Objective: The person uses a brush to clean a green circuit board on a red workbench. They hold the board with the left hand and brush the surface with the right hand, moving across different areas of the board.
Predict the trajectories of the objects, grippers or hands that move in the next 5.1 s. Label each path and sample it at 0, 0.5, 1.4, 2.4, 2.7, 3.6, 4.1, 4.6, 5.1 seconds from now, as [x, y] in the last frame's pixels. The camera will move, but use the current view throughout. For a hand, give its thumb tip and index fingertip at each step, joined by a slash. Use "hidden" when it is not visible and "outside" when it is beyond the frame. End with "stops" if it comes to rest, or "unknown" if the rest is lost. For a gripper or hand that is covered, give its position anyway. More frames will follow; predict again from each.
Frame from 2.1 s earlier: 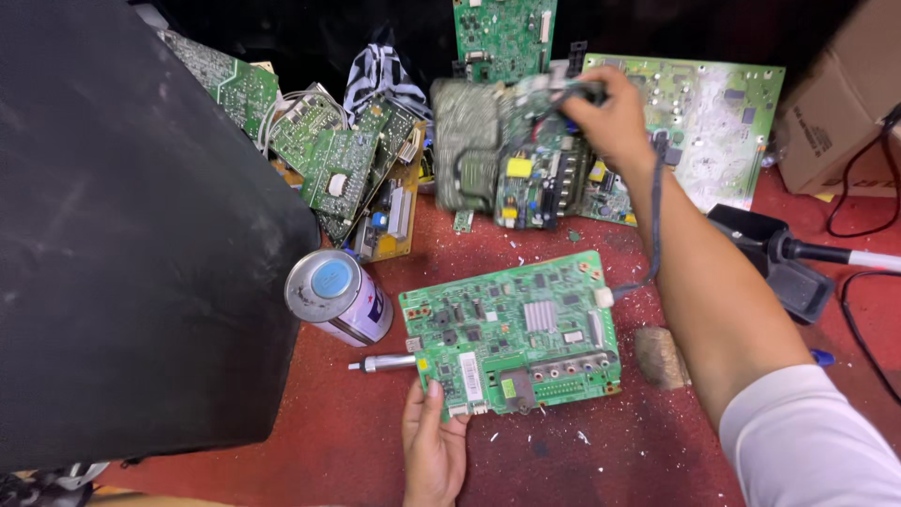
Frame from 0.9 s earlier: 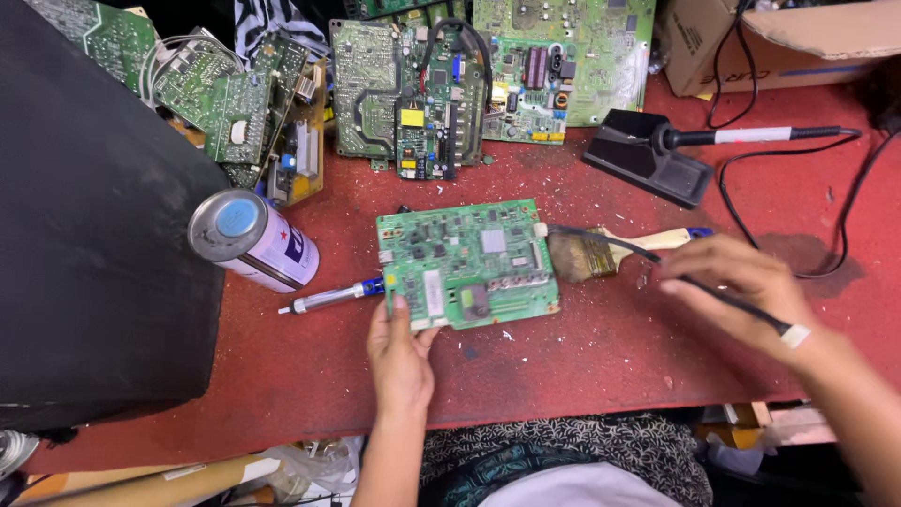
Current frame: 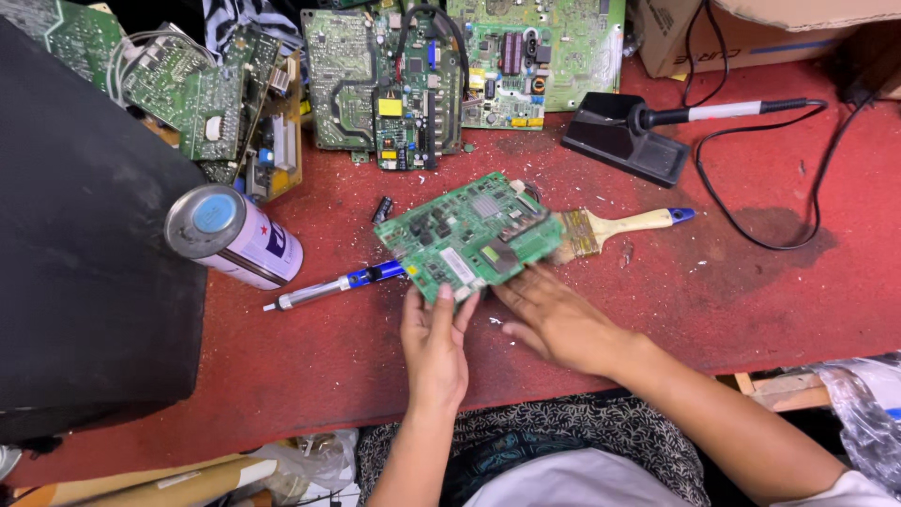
green circuit board with white label: [469, 237] [485, 239] [490, 232] [477, 240] [476, 241] [505, 241] [507, 239] [505, 227] [496, 226]
paintbrush with blue-tipped handle: [614, 228] [615, 228] [674, 209] [504, 182] [507, 177] [592, 183] [593, 161] [612, 167] [549, 197]
left hand: [444, 287]/[436, 269] [452, 305]/[455, 280] [494, 326]/[421, 215] [476, 314]/[420, 203] [475, 316]/[426, 205] [485, 318]/[439, 208] [487, 313]/[439, 210] [491, 299]/[434, 199] [490, 305]/[430, 197]
right hand: [498, 329]/[490, 290] [634, 249]/[633, 210] [678, 193]/[669, 198] [495, 162]/[500, 159] [500, 163]/[504, 165] [607, 156]/[604, 168] [600, 146]/[598, 148] [629, 141]/[623, 151] [555, 178]/[554, 184]

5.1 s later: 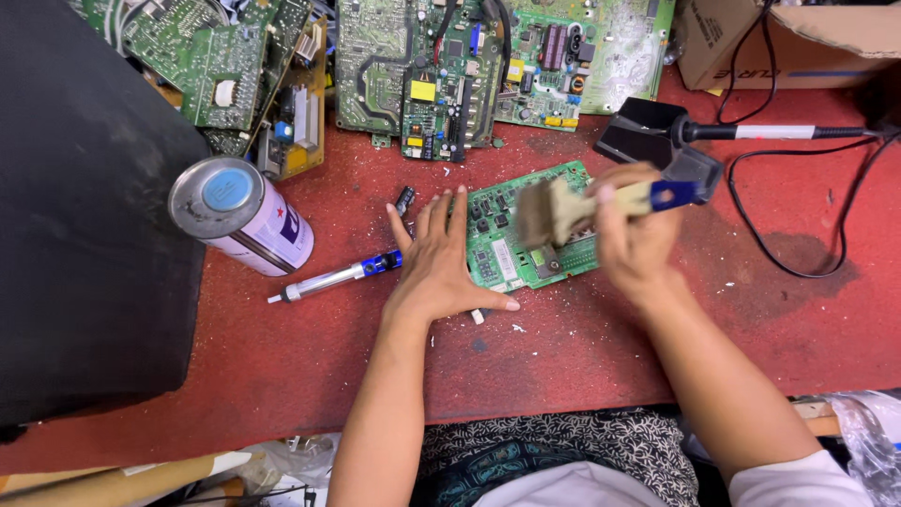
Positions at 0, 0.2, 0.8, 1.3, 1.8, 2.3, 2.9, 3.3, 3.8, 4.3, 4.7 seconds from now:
green circuit board with white label: [529, 230] [531, 234] [533, 223] [534, 218] [533, 214] [536, 211] [533, 212] [531, 212] [534, 211] stops
paintbrush with blue-tipped handle: [594, 206] [604, 194] [520, 212] [517, 147] [506, 137] [496, 144] [533, 135] [509, 136] [501, 154] [540, 134] [623, 107]
left hand: [516, 312]/[460, 192] [515, 311]/[458, 191] [495, 304]/[428, 180] [488, 264]/[472, 235] [492, 268]/[477, 237] [502, 278]/[487, 252] [505, 276]/[490, 251] [511, 272]/[491, 250] [518, 271]/[488, 251] stops
right hand: [605, 186]/[600, 191] [613, 178]/[609, 181] [519, 206]/[520, 204] [511, 123]/[523, 124] [502, 120]/[507, 124] [488, 131]/[495, 132] [543, 105]/[545, 111] [503, 136]/[502, 106] [506, 136]/[508, 138] [554, 110]/[544, 116] [639, 91]/[623, 96]

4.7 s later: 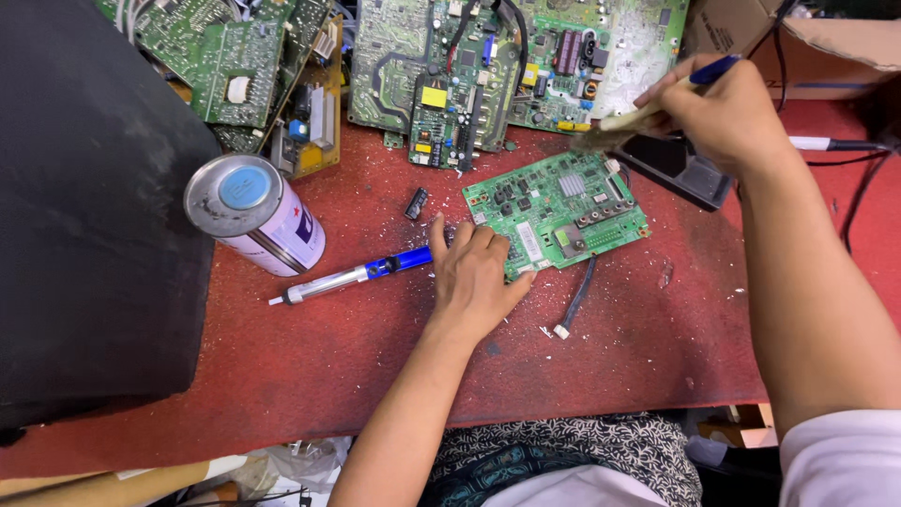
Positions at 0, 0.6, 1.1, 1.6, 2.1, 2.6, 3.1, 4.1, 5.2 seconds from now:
paintbrush with blue-tipped handle: [642, 113] [649, 120] [641, 144] [642, 140] [651, 144] [664, 191] [666, 183] [593, 175] [592, 182]
right hand: [659, 97]/[643, 102] [661, 100]/[660, 110] [655, 122]/[653, 131] [652, 117]/[651, 124] [658, 123]/[658, 127] [676, 166]/[676, 177] [678, 156]/[679, 161] [595, 157]/[596, 159] [610, 147]/[600, 167]

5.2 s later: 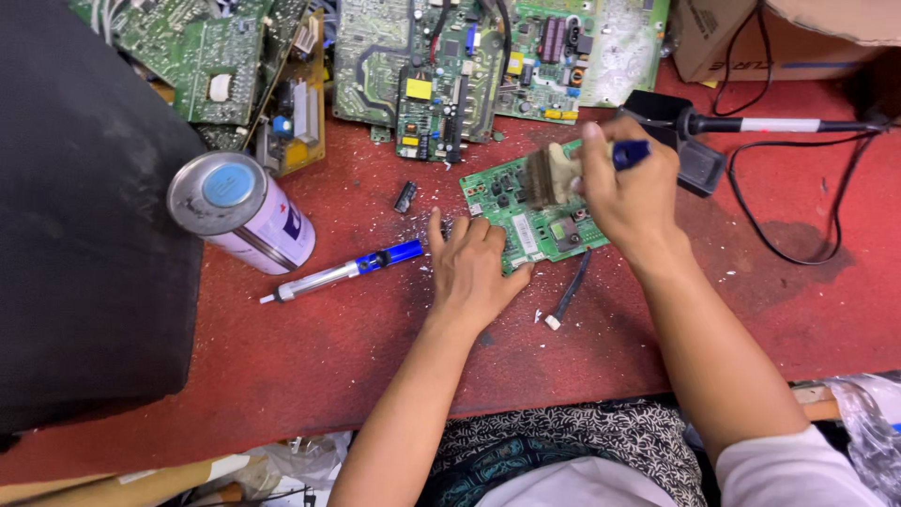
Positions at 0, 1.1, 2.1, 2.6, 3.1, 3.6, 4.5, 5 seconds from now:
paintbrush with blue-tipped handle: [577, 169] [587, 154] [649, 157] [646, 160] [678, 165] [644, 180] [712, 140] [721, 152]
right hand: [594, 132]/[585, 154] [595, 127]/[594, 146] [666, 104]/[656, 137] [656, 144]/[655, 150] [676, 155]/[681, 161] [651, 171]/[650, 165] [734, 88]/[735, 125] [761, 106]/[751, 146]

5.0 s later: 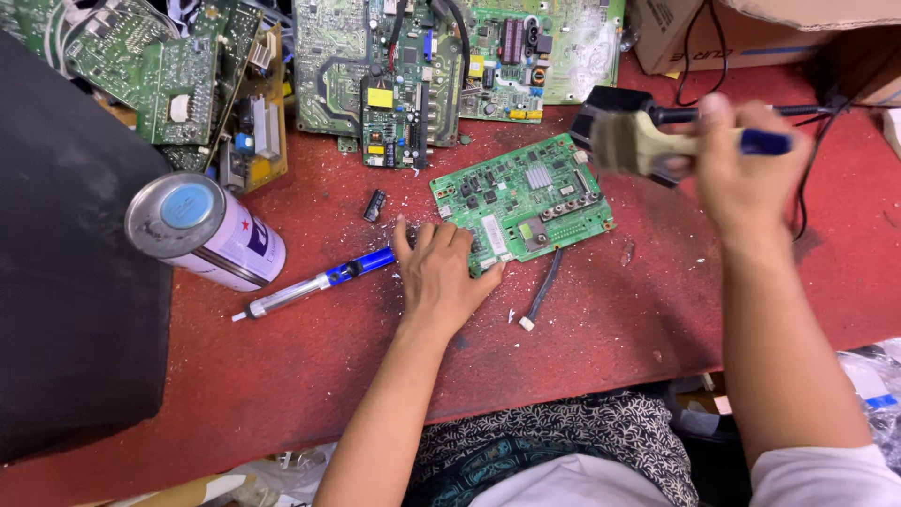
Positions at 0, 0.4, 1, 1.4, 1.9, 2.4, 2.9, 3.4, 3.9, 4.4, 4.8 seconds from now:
paintbrush with blue-tipped handle: [676, 144] [680, 149] [654, 173] [707, 175] [662, 220] [657, 223] [653, 223] [654, 200] [645, 201] [635, 202] [660, 180]
right hand: [709, 97]/[703, 136] [714, 97]/[705, 140] [688, 137]/[665, 164] [692, 111]/[683, 123] [592, 176]/[595, 188] [591, 176]/[593, 186] [588, 179]/[589, 187] [604, 147]/[619, 164] [577, 166]/[597, 168] [577, 171]/[600, 165] [599, 127]/[672, 143]

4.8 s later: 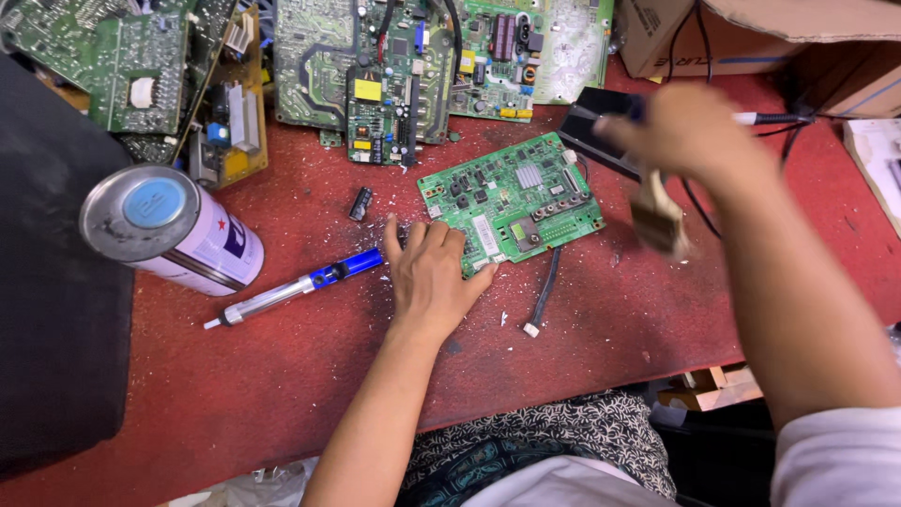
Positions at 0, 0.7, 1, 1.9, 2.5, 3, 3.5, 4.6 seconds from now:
paintbrush with blue-tipped handle: [650, 183] [706, 190] [700, 214] [678, 212] [655, 223] [664, 224] [672, 215] [578, 230]
left hand: [495, 266]/[459, 246] [496, 264]/[466, 230] [497, 263]/[465, 233] [495, 262]/[464, 233] [496, 262]/[467, 232] [494, 262]/[462, 223] [491, 275]/[425, 187] [494, 270]/[430, 194]
right hand: [593, 128]/[662, 146] [789, 135]/[735, 174] [756, 176]/[736, 211] [701, 200]/[707, 223] [689, 211]/[688, 230] [703, 213]/[695, 233] [711, 204]/[699, 222] [611, 218]/[599, 238]

